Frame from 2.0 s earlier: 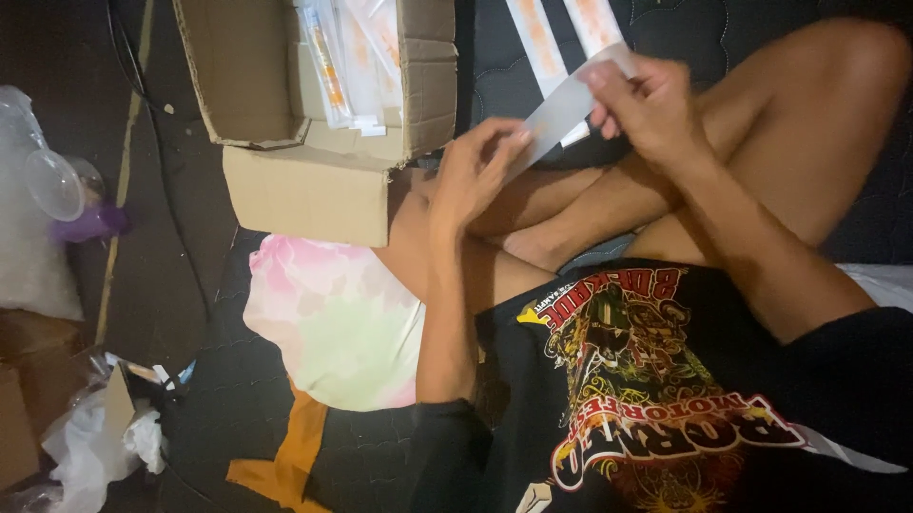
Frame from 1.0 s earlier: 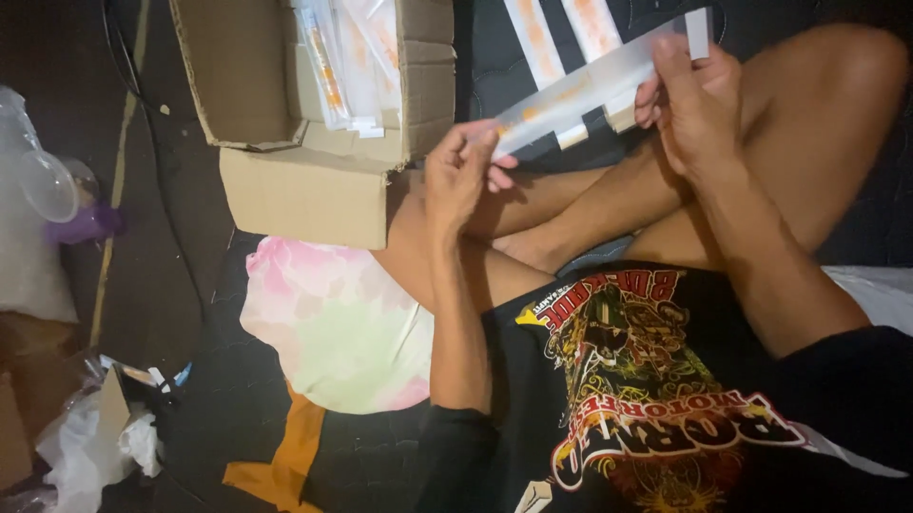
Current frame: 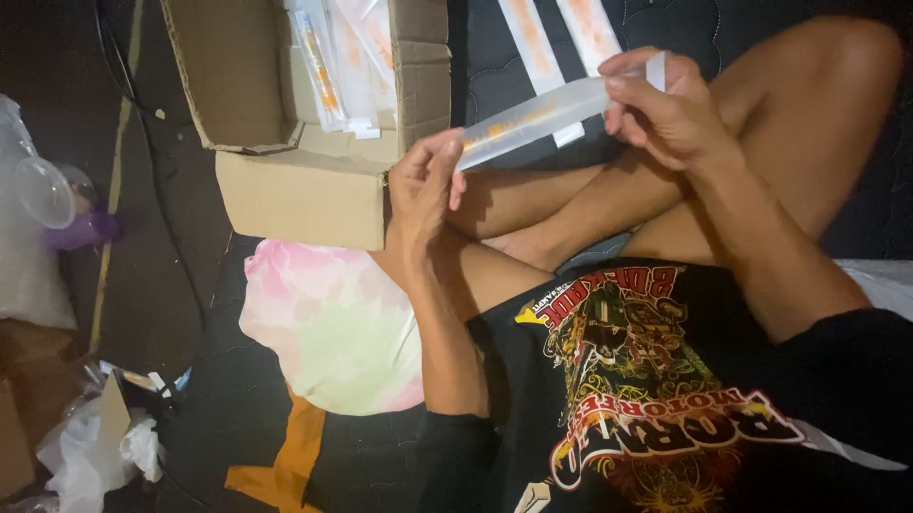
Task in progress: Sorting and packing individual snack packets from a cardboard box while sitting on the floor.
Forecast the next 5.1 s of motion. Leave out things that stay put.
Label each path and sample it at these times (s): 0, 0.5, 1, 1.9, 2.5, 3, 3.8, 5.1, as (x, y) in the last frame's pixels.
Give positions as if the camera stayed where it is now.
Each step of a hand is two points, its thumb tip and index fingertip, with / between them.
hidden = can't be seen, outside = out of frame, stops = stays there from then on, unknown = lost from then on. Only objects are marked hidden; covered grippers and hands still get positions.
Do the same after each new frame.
translucent packet with orange print: (553, 110) (553, 107) (545, 142) (559, 103) (562, 110) (574, 110) (596, 78) (576, 93)
left hand: (452, 145)/(462, 137) (446, 144)/(458, 132) (579, 103)/(581, 92) (495, 153)/(499, 158) (502, 141)/(491, 101) (515, 145)/(517, 143) (506, 127)/(507, 117) (497, 176)/(506, 169)
right hand: (615, 86)/(604, 72) (631, 69)/(603, 58) (591, 107)/(580, 100) (611, 64)/(602, 57) (597, 103)/(611, 24) (624, 73)/(631, 26) (555, 140)/(541, 94) (637, 24)/(631, 17)

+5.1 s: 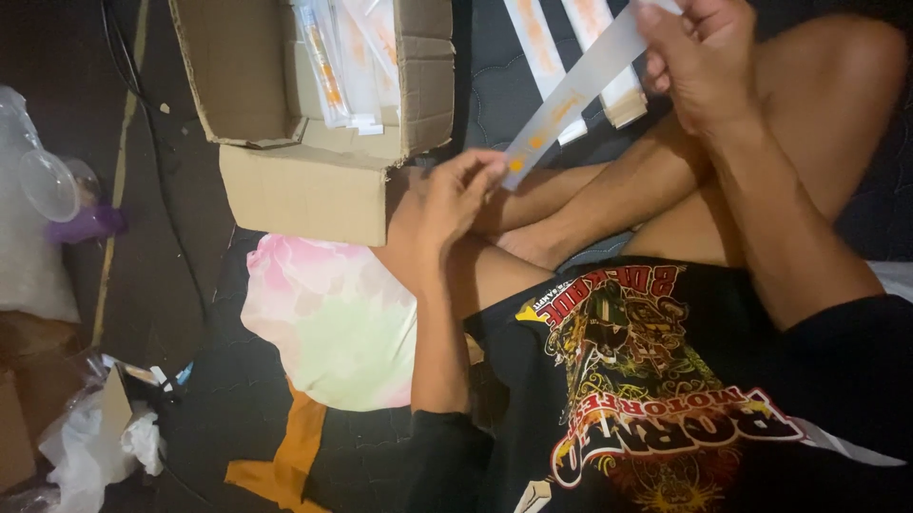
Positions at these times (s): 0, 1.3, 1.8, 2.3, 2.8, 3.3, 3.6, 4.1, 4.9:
translucent packet with orange print: (582, 86) (575, 136) (591, 75) (547, 135) (548, 104) (551, 65) (551, 62) (537, 38) (537, 38)
left hand: (500, 169)/(510, 162) (561, 149)/(560, 135) (494, 137)/(487, 122) (522, 98)/(524, 88) (520, 99)/(525, 98) (530, 93)/(522, 80) (538, 93)/(529, 80) (572, 38)/(527, 32) (375, 42)/(371, 19)
right hand: (645, 14)/(639, 7) (588, 152)/(570, 79) (679, 10)/(680, 0) (585, 136)/(564, 100) (569, 119)/(561, 101) (568, 60)/(566, 49) (573, 57)/(573, 44) (597, 38)/(613, 8) (480, 51)/(483, 10)

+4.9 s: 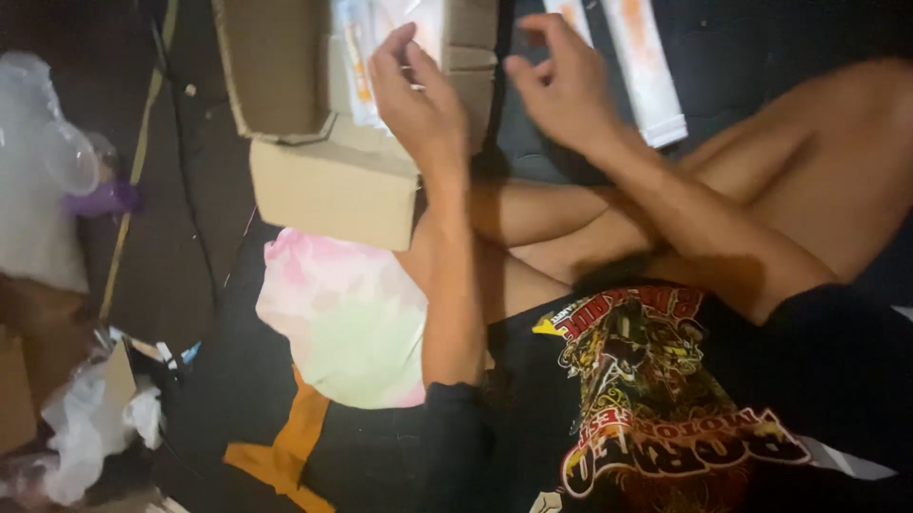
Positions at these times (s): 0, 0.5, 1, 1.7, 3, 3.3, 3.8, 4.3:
translucent packet with orange print: hidden (450, 51) (427, 51) (617, 107) (537, 92) (561, 140) (576, 99) (563, 112)
left hand: (417, 53)/(414, 29) (452, 104)/(429, 107) (398, 75)/(398, 59) (529, 155)/(524, 116) (532, 115)/(517, 120) (502, 131)/(520, 119) (542, 130)/(526, 103) (495, 153)/(487, 131)
right hand: (518, 67)/(526, 27) (463, 92)/(486, 14) (452, 86)/(476, 10) (625, 92)/(625, 89) (586, 129)/(579, 112) (606, 134)/(592, 120) (549, 113)/(553, 157) (650, 72)/(626, 73)

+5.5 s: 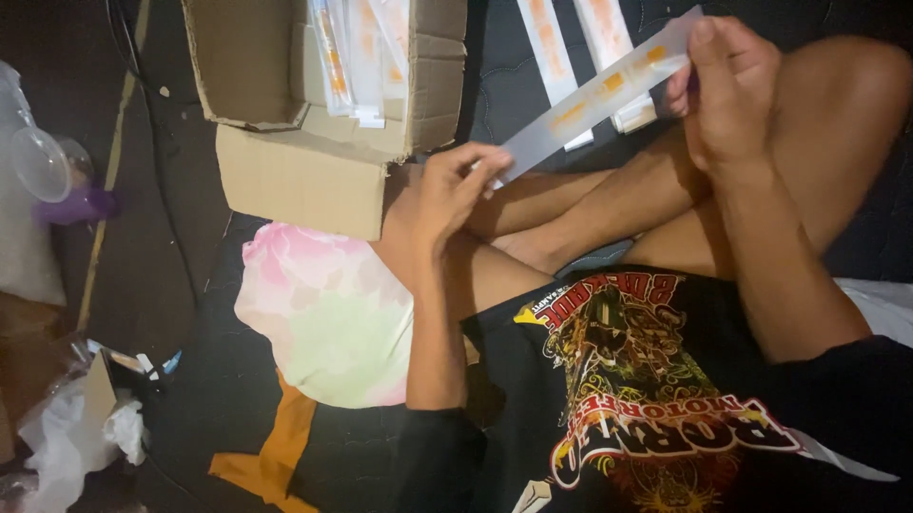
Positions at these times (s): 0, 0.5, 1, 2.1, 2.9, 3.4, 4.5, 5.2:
translucent packet with orange print: (593, 101) (593, 87) (589, 118) (574, 159) (539, 110) (515, 114) (570, 103) (607, 89)
left hand: (502, 161)/(510, 161) (498, 144)/(505, 134) (512, 146)/(521, 134) (554, 126)/(547, 79) (491, 39)/(491, 25) (446, 39)/(448, 30) (497, 130)/(487, 92) (493, 138)/(503, 135)
right hand: (704, 31)/(682, 37) (706, 49)/(666, 36) (560, 110)/(541, 99) (597, 90)/(578, 110) (551, 146)/(554, 156) (574, 197)/(573, 193) (657, 59)/(652, 52) (729, 18)/(721, 20)

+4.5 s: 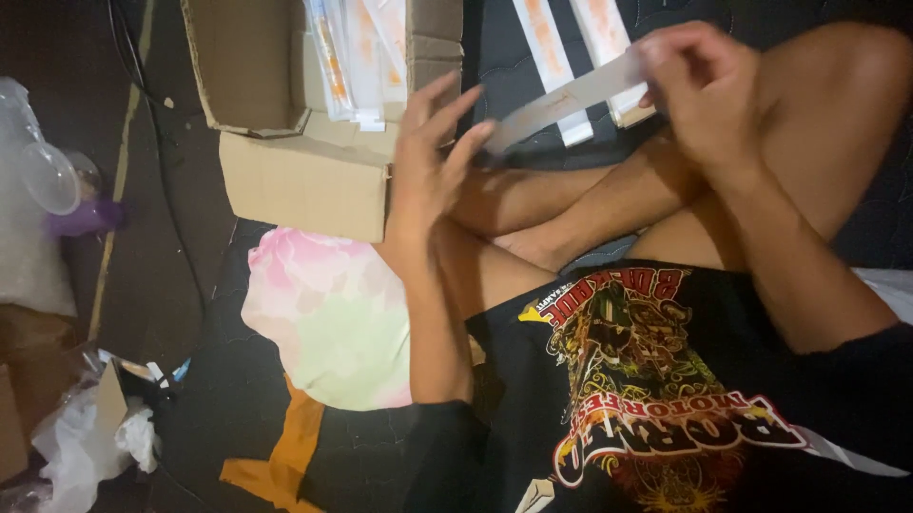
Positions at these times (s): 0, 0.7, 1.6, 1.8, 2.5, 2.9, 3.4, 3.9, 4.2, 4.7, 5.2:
translucent packet with orange print: (565, 101) (600, 85) (593, 55) (626, 50) (569, 76) (561, 87) (564, 138) (553, 130) (532, 128) (523, 109) (589, 98)
left hand: (493, 128)/(483, 92) (489, 137)/(499, 134) (481, 108)/(489, 103) (512, 105)/(518, 95) (459, 127)/(465, 126) (459, 128)/(451, 109) (526, 81)/(516, 34) (499, 43)/(515, 53) (484, 37)/(503, 55) (449, 49)/(464, 39) (536, 128)/(495, 80)
right hand: (650, 55)/(645, 49) (720, 12)/(713, 15) (592, 86)/(591, 115) (531, 121)/(514, 127) (649, 41)/(624, 43) (639, 57)/(632, 55) (556, 116)/(559, 116) (550, 162)/(538, 169) (548, 206)/(545, 223) (567, 184)/(554, 187) (623, 75)/(625, 68)

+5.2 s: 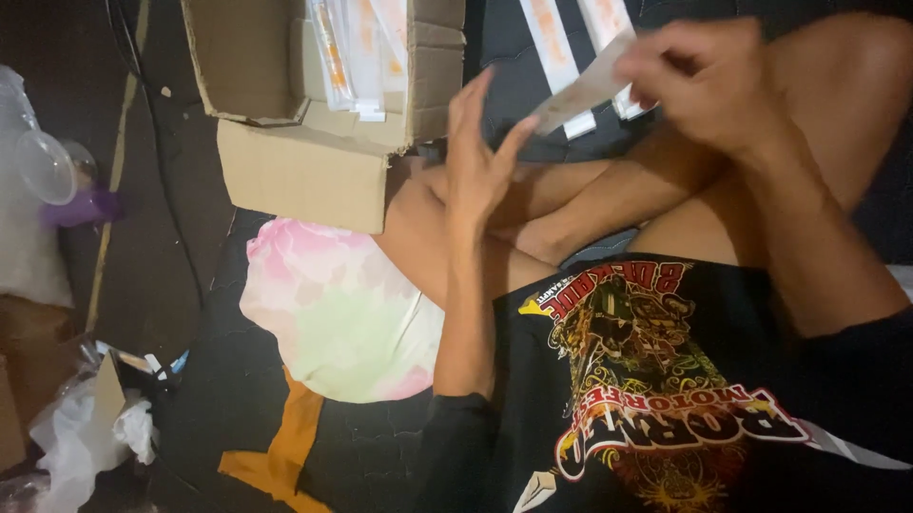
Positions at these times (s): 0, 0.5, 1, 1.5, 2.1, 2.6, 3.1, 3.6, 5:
translucent packet with orange print: (588, 90) (575, 111) (559, 96) (554, 140) (589, 67) (589, 63) (563, 84) (552, 54) (545, 52)
left hand: (534, 120)/(493, 72) (562, 131)/(568, 116) (539, 122)/(558, 93) (550, 115)/(582, 112) (535, 149)/(547, 145) (527, 119)/(508, 79) (513, 42)/outside (536, 91)/(525, 74) (548, 85)/(527, 53)
right hand: (622, 66)/(624, 59) (598, 91)/(617, 128) (600, 84)/(599, 111) (572, 101)/(576, 102) outside (674, 4)/outside (604, 127)/(592, 118) (568, 68)/(572, 49) (618, 40)/(617, 17)

